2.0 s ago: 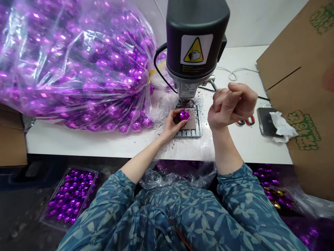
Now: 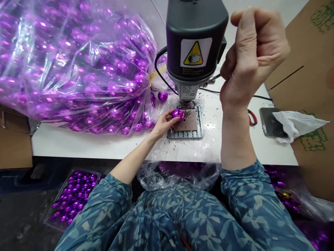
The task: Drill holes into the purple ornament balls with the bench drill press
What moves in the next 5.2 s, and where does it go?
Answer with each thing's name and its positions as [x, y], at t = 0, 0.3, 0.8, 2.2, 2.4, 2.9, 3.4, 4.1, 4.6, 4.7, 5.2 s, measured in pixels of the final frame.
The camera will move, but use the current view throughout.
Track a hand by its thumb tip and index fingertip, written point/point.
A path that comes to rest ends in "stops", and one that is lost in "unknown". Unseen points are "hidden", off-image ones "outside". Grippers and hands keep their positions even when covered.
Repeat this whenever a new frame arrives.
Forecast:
shiny purple ornament ball: [178, 114] [181, 115] [186, 117] [185, 117] [183, 134] hidden hidden hidden hidden hidden hidden
shiny purple ornament ball: [163, 96] [163, 96] [163, 96] [163, 96] [163, 96] [163, 102] [170, 117] [182, 116] stops
left hand: [180, 117]/[178, 111] [183, 119]/[179, 110] [189, 124]/[183, 112] [188, 122]/[181, 113] [190, 144]/[183, 131] [166, 107]/[167, 101] [165, 108]/[171, 113] [183, 117]/[177, 113] [184, 118]/[177, 114] [181, 117]/[175, 113] [180, 117]/[176, 110]
right hand: [258, 11]/[225, 21] [250, 13]/[226, 23] [262, 15]/[227, 24] [253, 42]/[235, 40] [249, 9]/[230, 24] [249, 12]/[232, 25] [256, 16]/[230, 25] [251, 26]/[226, 30] [250, 26]/[228, 30] [249, 26]/[228, 29] [247, 6]/[233, 25]

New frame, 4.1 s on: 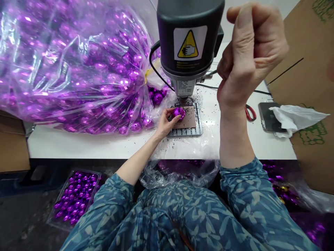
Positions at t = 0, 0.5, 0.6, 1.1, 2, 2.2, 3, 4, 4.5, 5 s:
shiny purple ornament ball: [179, 113] [180, 112] [178, 112] [179, 111] [184, 114] [184, 114] [184, 114] [152, 131] [147, 137] hidden
drill press feed lever: [214, 72] [215, 72] [215, 72] [215, 71] [214, 75] [213, 79] [212, 82] [215, 73] [216, 69] [214, 69]
left hand: [181, 115]/[175, 110] [182, 115]/[175, 111] [179, 114]/[172, 110] [178, 114]/[174, 108] [187, 120]/[180, 109] [187, 121]/[180, 109] [187, 121]/[181, 109] [174, 136]/[163, 127] [173, 141]/[166, 133] [170, 148]/[176, 141]
right hand: [249, 9]/[223, 17] [248, 9]/[224, 17] [247, 10]/[225, 16] outside/[230, 12] [247, 25]/[226, 29] [245, 55]/[225, 49] [231, 89]/[219, 82] unknown

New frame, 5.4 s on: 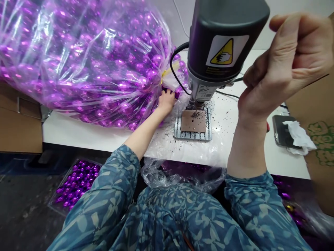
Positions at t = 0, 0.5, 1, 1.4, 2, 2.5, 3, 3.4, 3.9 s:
shiny purple ornament ball: [171, 102] [173, 108] [187, 122] [190, 117] [192, 118] [196, 118] stops
drill press feed lever: [240, 79] [240, 81] [241, 82] [242, 82] [243, 83] [243, 82] [240, 87] [238, 89] [236, 91]
left hand: [174, 100]/[175, 96] [170, 100]/[171, 97] [183, 118]/[183, 117] [191, 121]/[185, 112] [193, 124]/[189, 113] [198, 124]/[193, 112] stops
right hand: [294, 19]/[271, 24] [297, 17]/[265, 23] [296, 19]/[263, 26] [300, 20]/[261, 27] [302, 22]/[264, 25] [296, 24]/[262, 29] [287, 59]/[261, 51] [276, 78]/[258, 69] [256, 98]/[252, 87]

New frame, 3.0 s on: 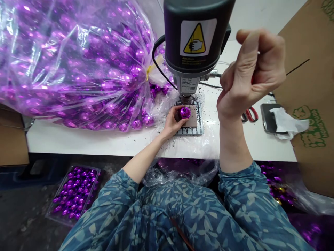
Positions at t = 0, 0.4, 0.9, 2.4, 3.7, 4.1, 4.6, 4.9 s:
shiny purple ornament ball: [185, 113] [185, 113] [185, 113] [182, 154] hidden hidden hidden hidden
shiny purple ornament ball: hidden hidden hidden hidden [174, 117] [181, 113] [185, 112] [185, 112]
drill press feed lever: [218, 75] [217, 78] [217, 80] [220, 67] [219, 71] [220, 70] [221, 71] [219, 74]
left hand: [190, 119]/[183, 107] [190, 119]/[183, 107] [189, 119]/[183, 107] [169, 95]/[172, 88] [175, 115]/[171, 111] [185, 116]/[180, 109] [189, 117]/[183, 108] [189, 116]/[183, 108]
right hand: [256, 40]/[235, 35] [250, 62]/[234, 55] [236, 86]/[231, 75] outside/[239, 12] [260, 4]/[233, 13] [261, 6]/[233, 13] [259, 9]/[233, 15] [257, 32]/[235, 27]

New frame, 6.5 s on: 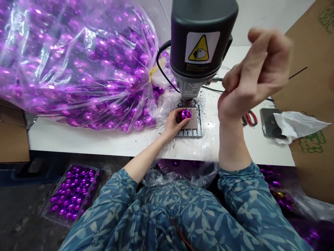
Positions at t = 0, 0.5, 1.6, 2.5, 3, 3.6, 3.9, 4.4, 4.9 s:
shiny purple ornament ball: [186, 115] [178, 154] hidden hidden hidden hidden hidden hidden hidden
drill press feed lever: [220, 80] [221, 73] [222, 74] [223, 76] [223, 77] [222, 77] [223, 77] [221, 77] [222, 82]
left hand: [189, 119]/[184, 110] [181, 144]/[181, 138] [182, 116]/[181, 111] [189, 120]/[180, 111] [185, 117]/[179, 109] [182, 115]/[179, 106] [185, 117]/[180, 107] [187, 120]/[182, 108] [190, 120]/[183, 110]
right hand: [262, 48]/[244, 42] outside/[235, 13] [264, 8]/[236, 17] [263, 9]/[233, 19] [263, 15]/[232, 20] [256, 11]/[236, 29] [259, 7]/[240, 22] [256, 13]/[240, 38] [258, 44]/[236, 44]

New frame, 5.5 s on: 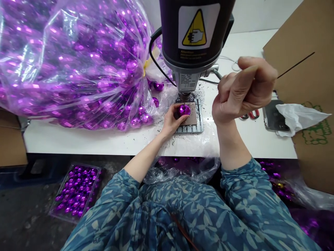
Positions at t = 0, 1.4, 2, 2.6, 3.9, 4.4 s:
shiny purple ornament ball: hidden hidden [175, 110] [181, 108] [184, 110] [185, 110]
drill press feed lever: [218, 75] [223, 59] [222, 60] [222, 61] [217, 75] [219, 70]
left hand: [190, 115]/[182, 105] [153, 101]/[157, 98] [175, 107]/[171, 102] [184, 110]/[178, 104] [187, 116]/[183, 105] [187, 115]/[181, 106]
right hand: [251, 69]/[235, 61] outside outside outside [246, 81]/[234, 73] [260, 42]/[243, 37]

